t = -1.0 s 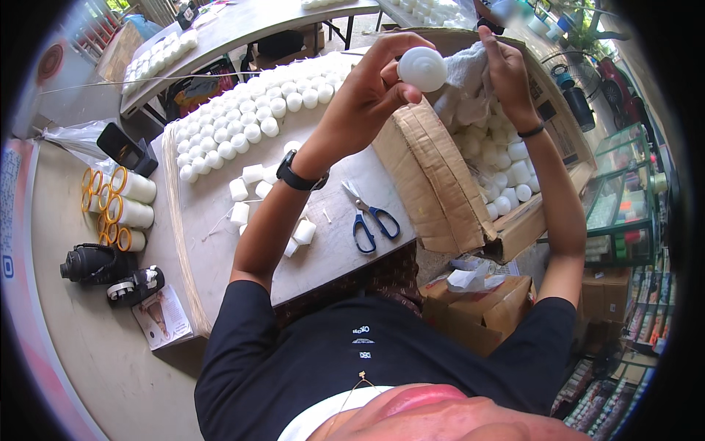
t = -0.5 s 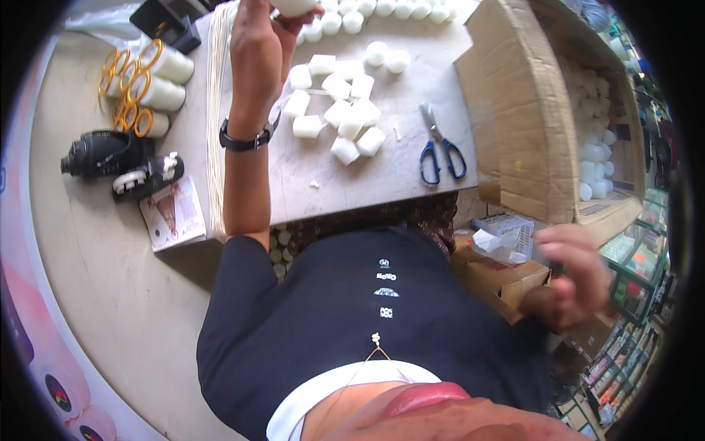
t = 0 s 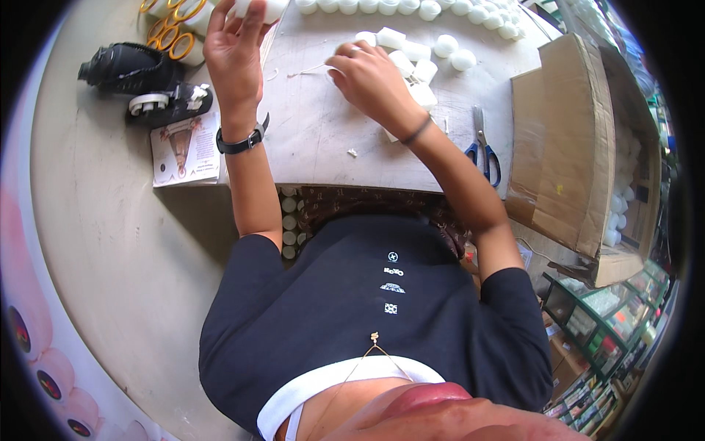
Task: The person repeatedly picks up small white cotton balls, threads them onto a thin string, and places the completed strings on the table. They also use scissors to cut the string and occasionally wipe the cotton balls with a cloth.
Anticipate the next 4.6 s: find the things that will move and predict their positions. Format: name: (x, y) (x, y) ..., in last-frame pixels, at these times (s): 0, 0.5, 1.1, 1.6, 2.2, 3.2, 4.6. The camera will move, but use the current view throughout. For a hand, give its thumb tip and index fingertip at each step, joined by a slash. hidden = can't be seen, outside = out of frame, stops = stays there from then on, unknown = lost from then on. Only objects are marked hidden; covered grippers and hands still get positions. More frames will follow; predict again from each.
small white cylindrical candle: (262, 8) (274, 65) (361, 75) (368, 81) (368, 81) (368, 85) hidden
short white wick string: (312, 69) (307, 73) (395, 78) hidden hidden hidden (454, 58)
left hand: (250, 7)/outside (258, 67)/(266, 54) (340, 73)/(353, 56) (352, 78)/(362, 60) (357, 81)/(361, 61) (378, 94)/(339, 54) (413, 84)/(430, 76)
right hand: (337, 72)/(339, 71) (321, 77)/(326, 77) (397, 89)/(401, 79) (391, 94)/(397, 85) (391, 92)/(401, 68) (396, 89)/(400, 79) (490, 49)/(480, 47)

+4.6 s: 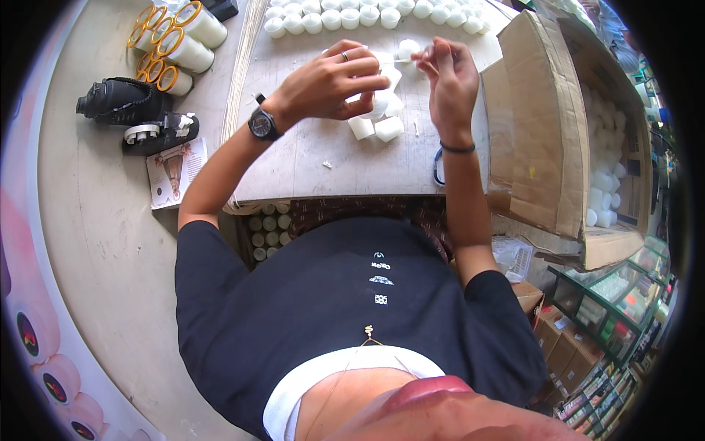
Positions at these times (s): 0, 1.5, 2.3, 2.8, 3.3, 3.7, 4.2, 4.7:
short white wick string: (403, 61) hidden hidden hidden hidden (381, 68) stops
left hand: (370, 92)/(384, 83) (360, 110)/(301, 58) (369, 110)/(325, 70) (368, 107)/(327, 60) (372, 108)/(346, 58) (368, 104)/(321, 44) (373, 94)/(347, 47) (371, 92)/(321, 39)
right hand: (441, 45)/(433, 45) (379, 101)/(387, 89) (383, 110)/(386, 105) (396, 90)/(379, 110) (398, 34)/(377, 48) (415, 27)/(404, 37) (418, 25)/(402, 35) (439, 31)/(420, 38)

